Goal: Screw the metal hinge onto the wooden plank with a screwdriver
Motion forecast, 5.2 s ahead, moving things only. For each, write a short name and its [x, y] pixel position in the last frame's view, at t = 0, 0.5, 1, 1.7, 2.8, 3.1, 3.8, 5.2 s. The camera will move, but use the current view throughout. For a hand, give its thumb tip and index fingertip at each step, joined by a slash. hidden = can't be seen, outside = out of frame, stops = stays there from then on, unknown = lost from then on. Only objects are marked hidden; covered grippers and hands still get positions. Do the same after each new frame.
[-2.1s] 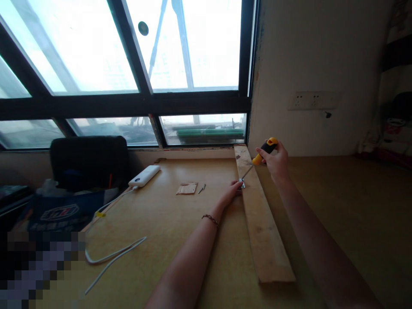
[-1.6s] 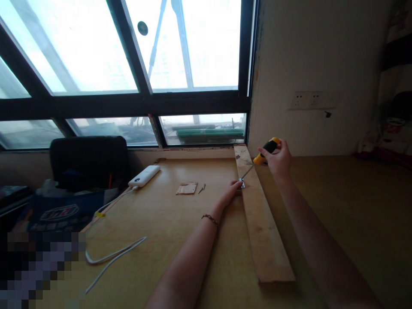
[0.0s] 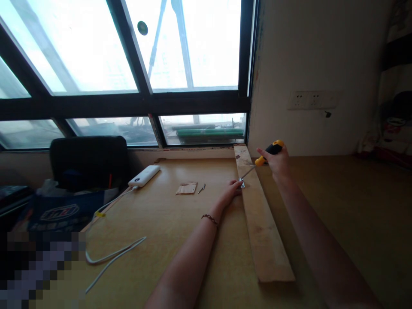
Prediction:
yellow and black screwdriver: [265, 156] [265, 155] [265, 156] [266, 154] [277, 187] [278, 187] [279, 188] [280, 190]
small dark screw: hidden hidden hidden hidden hidden [241, 179] [240, 171] [202, 183]
left hand: [243, 181]/[243, 183] [243, 182]/[243, 182] [243, 181]/[242, 182] [243, 182]/[243, 183] [243, 182]/[243, 182] [243, 182]/[243, 183] [243, 174]/[241, 172] [203, 186]/[202, 185]
right hand: [259, 150]/[272, 145] [258, 150]/[270, 147] [260, 149]/[270, 148] [265, 151]/[281, 141] [254, 189]/[244, 183] [254, 190]/[244, 184] stops

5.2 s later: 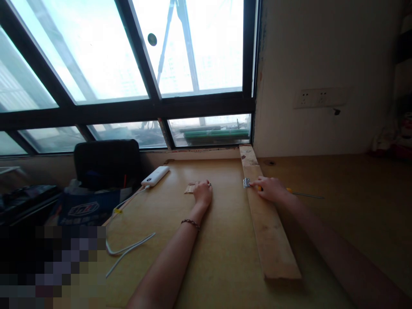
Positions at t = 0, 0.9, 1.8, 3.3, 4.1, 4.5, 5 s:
yellow and black screwdriver: [286, 190] [286, 191] [286, 189] [265, 159] [266, 160] stops
left hand: [210, 185]/[209, 185] [247, 180]/[248, 182] [249, 184]/[251, 190] stops
right hand: [258, 190]/[251, 186] [259, 191]/[252, 186] [259, 190]/[252, 184] [261, 154]/[272, 144] [258, 161]/[265, 168] stops

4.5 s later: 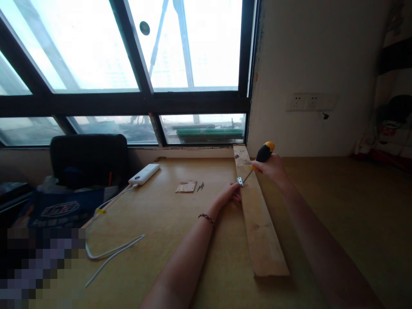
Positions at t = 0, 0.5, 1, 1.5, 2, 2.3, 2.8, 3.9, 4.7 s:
right hand: [252, 162]/[259, 168] [254, 161]/[259, 165] [256, 164]/[257, 161] [259, 157]/[259, 153] [259, 152]/[264, 150] [261, 152]/[267, 146] [263, 153]/[271, 147] unknown

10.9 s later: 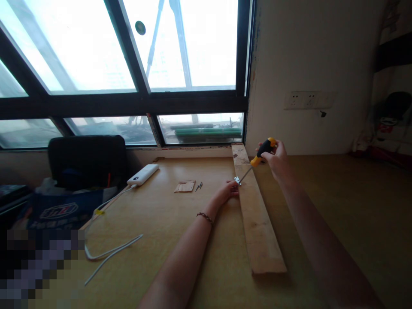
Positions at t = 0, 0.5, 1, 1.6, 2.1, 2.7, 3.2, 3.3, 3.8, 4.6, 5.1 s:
yellow and black screwdriver: [259, 156] [259, 158] [259, 157] [258, 157] [261, 157] [259, 156] [261, 156] [258, 156] [258, 158] [259, 158] [248, 159]
right hand: [259, 151]/[268, 141] [258, 150]/[267, 144] [261, 149]/[269, 143] [254, 152]/[265, 146] [257, 151]/[267, 143] [254, 152]/[265, 146] [257, 150]/[267, 147] [256, 151]/[266, 145] [254, 153]/[264, 147] [256, 151]/[264, 144] [249, 157]/[251, 145]

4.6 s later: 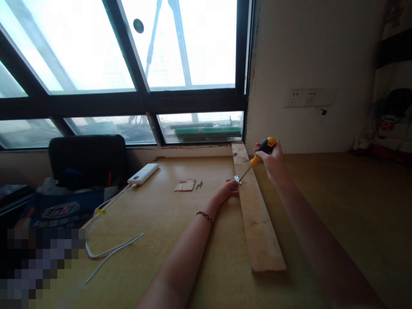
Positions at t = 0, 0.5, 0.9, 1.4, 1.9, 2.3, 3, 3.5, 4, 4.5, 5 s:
yellow and black screwdriver: [259, 156] [248, 158] [264, 168] [261, 198] stops
left hand: [239, 183]/[239, 183] [239, 183]/[239, 183] [238, 182]/[232, 174] [239, 183]/[238, 180] stops
right hand: [256, 150]/[264, 143] [248, 155]/[250, 144] [259, 171]/[258, 165] [257, 200]/[242, 184] [255, 201]/[242, 187] stops

